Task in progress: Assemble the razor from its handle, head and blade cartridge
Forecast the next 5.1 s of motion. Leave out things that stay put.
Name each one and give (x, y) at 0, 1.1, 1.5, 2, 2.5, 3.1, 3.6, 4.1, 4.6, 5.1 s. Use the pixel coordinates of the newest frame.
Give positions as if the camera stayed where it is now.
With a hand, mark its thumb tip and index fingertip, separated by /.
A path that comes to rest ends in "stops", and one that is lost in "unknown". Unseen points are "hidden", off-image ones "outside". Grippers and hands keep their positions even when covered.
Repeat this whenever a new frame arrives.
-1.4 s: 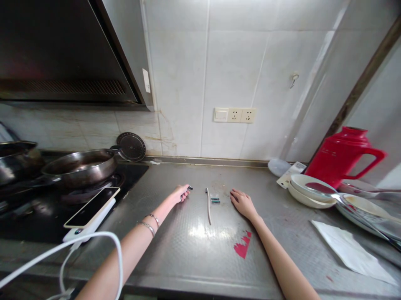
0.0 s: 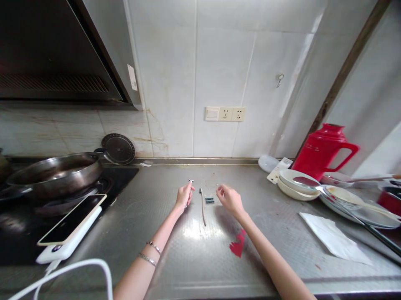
black and silver razor handle: (189, 193) (191, 190) (193, 192) (196, 191) stops
white toothbrush: (203, 207) (212, 183) stops
left hand: (192, 183)/(194, 190) (196, 185)/(196, 186) (199, 191)/(194, 190) (201, 191)/(195, 191) stops
right hand: (218, 192)/(218, 192) (215, 186)/(212, 186) (217, 184)/(213, 181) stops

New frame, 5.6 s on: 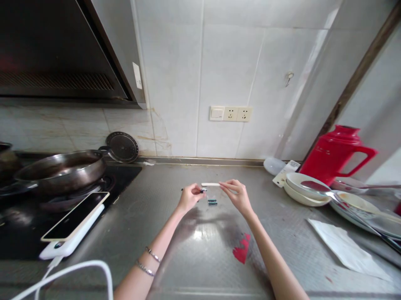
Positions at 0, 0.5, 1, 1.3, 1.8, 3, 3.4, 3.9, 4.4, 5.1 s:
white toothbrush: (219, 185) (218, 185) (220, 185) (220, 186) (223, 181) (212, 207) (209, 209) (211, 206) (213, 203) (209, 209)
left hand: (206, 196)/(201, 194) (206, 195)/(200, 194) (205, 193)/(199, 192) (205, 193)/(199, 192) (202, 188)/(197, 189) (201, 187)/(203, 192) (201, 188)/(203, 194) (202, 189)/(204, 191) (202, 192)/(204, 191) (204, 194)/(203, 190)
right hand: (221, 187)/(218, 184) (223, 188)/(219, 184) (223, 187)/(220, 184) (221, 189)/(218, 185) (223, 185)/(221, 178) (211, 209)/(208, 201) (210, 210)/(207, 202) (210, 206)/(211, 196) (210, 206)/(211, 196) (209, 211)/(210, 201)

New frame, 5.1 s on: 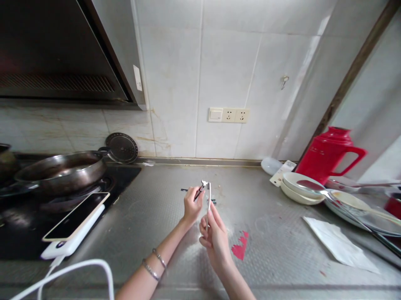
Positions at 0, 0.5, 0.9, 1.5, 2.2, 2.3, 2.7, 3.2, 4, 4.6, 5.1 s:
white toothbrush: (209, 208) (206, 211) (203, 212) (207, 205) (212, 205) (210, 207) (222, 192) (216, 186) (218, 188) stops
left hand: (203, 193)/(203, 189) (202, 193)/(202, 190) (201, 193)/(202, 190) (202, 192)/(203, 192) (202, 191)/(204, 194) (202, 191)/(204, 195) (199, 187)/(201, 184) (197, 185)/(199, 193) (203, 189)/(203, 200) stops
right hand: (209, 209)/(209, 200) (206, 214)/(205, 204) (204, 213)/(204, 204) (208, 208)/(209, 198) (212, 210)/(213, 200) (210, 212)/(210, 201) (225, 194)/(215, 193) (217, 183)/(220, 196) (219, 184)/(221, 198) stops

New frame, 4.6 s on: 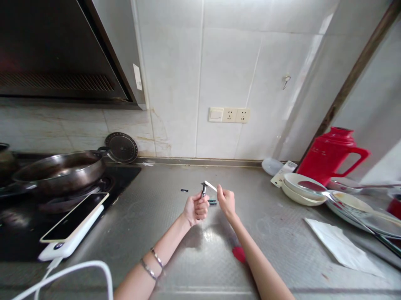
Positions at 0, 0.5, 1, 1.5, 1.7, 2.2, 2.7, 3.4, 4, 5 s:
black and silver razor handle: (203, 194) (203, 194) (197, 195) (197, 198) (197, 199) (197, 197) (198, 197) (203, 195) stops
white toothbrush: (217, 190) (219, 192) (222, 191) (222, 195) (215, 197) (222, 195) (217, 192) (210, 205) (209, 210) (211, 211)
right hand: (219, 187)/(220, 201) (219, 187)/(222, 201) (224, 186)/(230, 200) (221, 187)/(228, 201) (216, 190)/(224, 202) (222, 189)/(229, 201) (216, 193)/(211, 195) (209, 207)/(204, 214) (209, 211)/(204, 221) (212, 214)/(207, 226)

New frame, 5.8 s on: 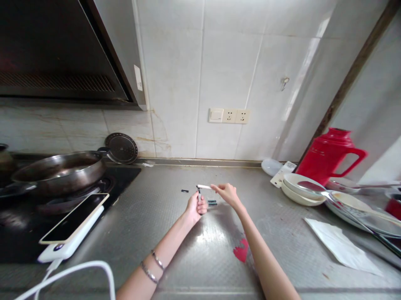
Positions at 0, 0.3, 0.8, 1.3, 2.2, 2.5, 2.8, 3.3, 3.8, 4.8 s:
white toothbrush: (212, 187) (213, 186) (214, 188) (213, 187) (217, 189) (218, 190) (218, 189) (220, 187) (218, 193) (214, 202)
right hand: (212, 185)/(217, 195) (213, 184)/(217, 192) (214, 184)/(218, 193) (213, 184)/(217, 193) (218, 186)/(222, 195) (218, 187)/(222, 195) (218, 186)/(221, 195) (221, 184)/(223, 193) (217, 196)/(216, 187) (212, 211)/(215, 198)

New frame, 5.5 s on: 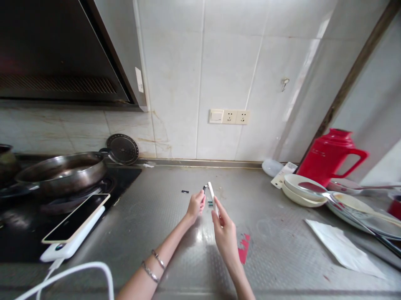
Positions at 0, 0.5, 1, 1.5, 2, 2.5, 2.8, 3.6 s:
black and silver razor handle: (203, 193) (203, 193) (201, 197) (201, 199) (199, 201) (201, 196) stops
white toothbrush: (215, 203) (219, 204) (219, 214) (214, 218) (210, 220) (218, 216) (214, 214) (209, 212)
right hand: (214, 213)/(215, 200) (218, 212)/(219, 199) (222, 224)/(218, 209) (216, 229)/(213, 212) (212, 231)/(208, 214) (218, 225)/(217, 209) (214, 223)/(214, 207) (208, 222)/(209, 204)

